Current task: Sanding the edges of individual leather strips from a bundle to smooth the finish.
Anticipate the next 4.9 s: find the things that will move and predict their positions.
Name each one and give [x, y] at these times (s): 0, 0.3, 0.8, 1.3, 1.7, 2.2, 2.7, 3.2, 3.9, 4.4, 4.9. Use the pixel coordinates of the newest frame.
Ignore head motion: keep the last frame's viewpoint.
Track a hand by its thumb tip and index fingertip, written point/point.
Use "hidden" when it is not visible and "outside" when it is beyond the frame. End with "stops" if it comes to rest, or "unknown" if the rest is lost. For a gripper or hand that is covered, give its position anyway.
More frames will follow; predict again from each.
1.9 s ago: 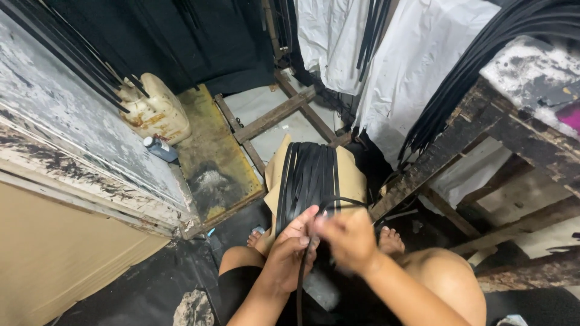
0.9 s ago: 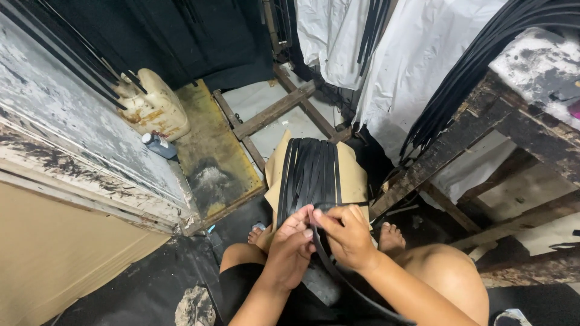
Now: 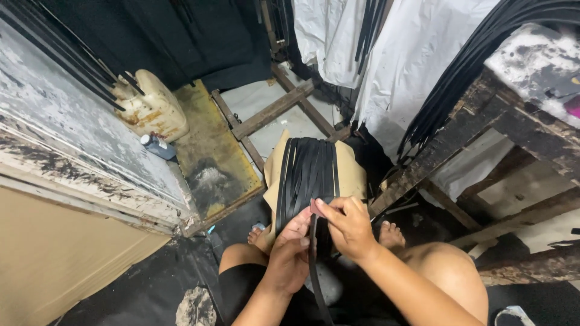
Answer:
small reddish-brown sandpaper piece: [314, 206] [311, 219] [316, 211] [306, 241] [313, 215] [302, 243] [311, 224] [314, 211] [316, 205] [310, 211] [312, 220]
left hand: [309, 238]/[314, 207] [308, 231]/[309, 210] [306, 240]/[313, 208] [307, 239]/[309, 210] [305, 230]/[308, 220] [304, 242]/[307, 209] [303, 241]/[307, 208] [303, 228]/[305, 219] [304, 241]/[307, 209] [300, 228]/[305, 215] [302, 238]/[308, 208]
right hand: [329, 212]/[318, 201] [327, 221]/[314, 216] [325, 213]/[316, 203] [307, 238]/[319, 251] [325, 221]/[315, 212] [318, 249]/[303, 239] [309, 220]/[330, 244] [326, 217]/[316, 207] [325, 213]/[317, 203] [328, 217]/[314, 208] [309, 215]/[327, 242]

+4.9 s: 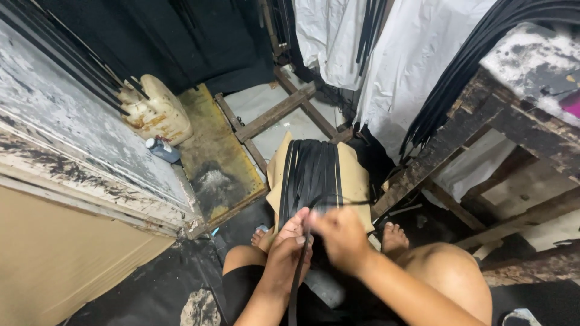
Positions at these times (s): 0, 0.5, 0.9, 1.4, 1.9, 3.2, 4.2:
small reddish-brown sandpaper piece: [312, 220] [314, 208] [304, 238] [308, 221] [311, 223] [315, 209] [302, 236]
right hand: [309, 215]/[328, 241] [326, 213]/[317, 205] [305, 242]/[309, 245] [316, 225]/[310, 216] [309, 218]/[313, 237] [330, 212]/[318, 204] [303, 235]/[299, 234]

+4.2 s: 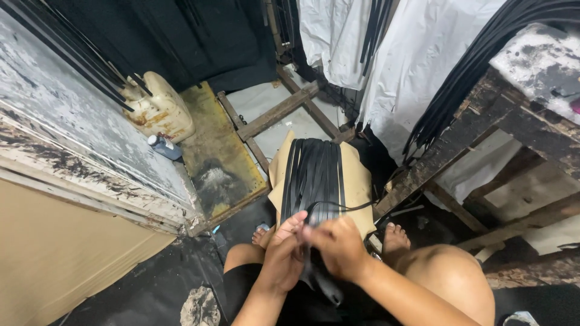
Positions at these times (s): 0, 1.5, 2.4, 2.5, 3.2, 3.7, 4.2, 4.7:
black leather strip: [307, 226] [314, 228] [312, 230] [310, 233] [309, 217] [297, 207] [310, 223] [313, 214]
small reddish-brown sandpaper piece: [305, 235] [319, 203] [319, 206] [318, 215] [311, 233] [318, 220] [325, 208] [313, 226]
left hand: [303, 232]/[304, 214] [310, 242]/[314, 209] [307, 238]/[312, 210] [306, 238]/[312, 210] [299, 245]/[305, 214] [305, 214]/[317, 210] [303, 239]/[304, 225] [310, 231]/[314, 203]
right hand: [307, 235]/[303, 233] [331, 212]/[322, 201] [325, 217]/[324, 220] [317, 222]/[326, 235] [323, 240]/[309, 232] [329, 230]/[317, 229] [341, 218]/[326, 207] [322, 227]/[315, 222]

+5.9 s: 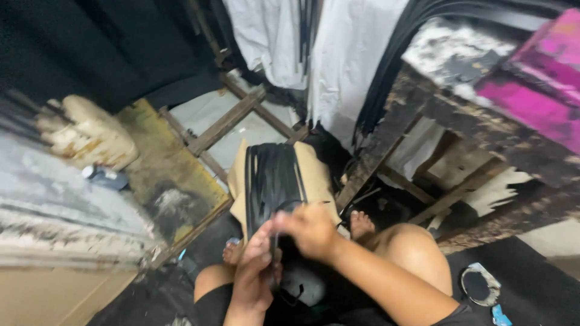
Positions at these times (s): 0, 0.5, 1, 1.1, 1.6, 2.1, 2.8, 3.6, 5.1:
black leather strip: [274, 239] [275, 235] [269, 240] [269, 232] [276, 233] [275, 240] [274, 231] [279, 251] [275, 234]
small reddish-brown sandpaper piece: [279, 222] [270, 253] [274, 232] [272, 246] [280, 211] [278, 221] [273, 243] [275, 235] [274, 251]
left hand: [268, 253]/[270, 222] [269, 240]/[271, 218] [268, 244]/[271, 210] [267, 243]/[271, 210] [270, 242]/[274, 214] [274, 246]/[274, 212] stops
right hand: [283, 233]/[272, 231] [273, 242]/[285, 249] [284, 229]/[271, 224] [284, 243]/[270, 240] [293, 212]/[281, 206] [286, 224]/[279, 220] [286, 237]/[273, 232] [279, 228]/[280, 242] [275, 237]/[291, 249]

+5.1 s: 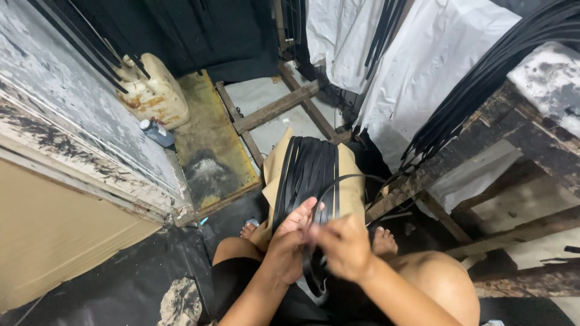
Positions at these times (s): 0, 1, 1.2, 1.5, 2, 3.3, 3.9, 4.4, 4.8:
black leather strip: [314, 219] [316, 226] [311, 213] [313, 214] [313, 229] [316, 224] [324, 219] stops
small reddish-brown sandpaper piece: [312, 234] [322, 203] [307, 232] [307, 233] [314, 211] [334, 186] [323, 229] [327, 224] [321, 228]
left hand: [310, 234]/[316, 201] [312, 230]/[316, 200] [312, 229]/[315, 196] [311, 228]/[315, 198] [306, 224]/[310, 214] [310, 222]/[316, 203] [320, 236]/[324, 205] [321, 238]/[329, 208] [317, 243]/[326, 211]
right hand: [316, 221]/[329, 237] [325, 207]/[318, 215] [315, 224]/[319, 229] [313, 225]/[319, 230] [330, 216]/[318, 206] [342, 200]/[340, 183] [328, 227]/[335, 237] [334, 221]/[338, 230] [330, 224]/[337, 232]

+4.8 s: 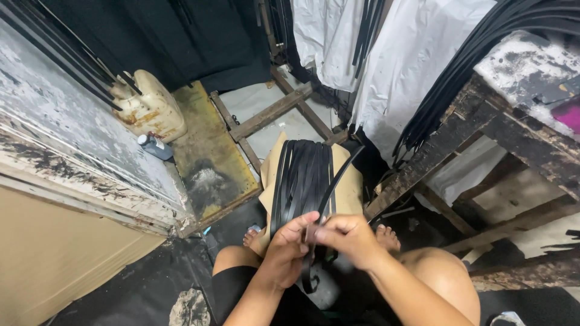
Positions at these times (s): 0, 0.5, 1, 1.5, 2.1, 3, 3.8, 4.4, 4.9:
black leather strip: [316, 222] [314, 225] [315, 231] [317, 237] [324, 231] [315, 230] [314, 226] [309, 256] [318, 272]
small reddish-brown sandpaper piece: [312, 234] [314, 228] [322, 212] [320, 219] [332, 202] [323, 212] [310, 239] [315, 241] [326, 224]
left hand: [308, 249]/[317, 216] [309, 248]/[316, 217] [309, 254]/[317, 220] [314, 247]/[319, 217] [317, 239]/[321, 224] [310, 240]/[320, 211] [311, 239]/[320, 208] [311, 256]/[319, 221] [312, 279]/[318, 247]
right hand: [320, 229]/[328, 237] [321, 225]/[326, 231] [322, 218]/[332, 230] [324, 219]/[331, 230] [335, 203]/[343, 220] [323, 218]/[330, 228] [316, 235]/[327, 241] [320, 238]/[327, 243] [330, 226]/[340, 239]

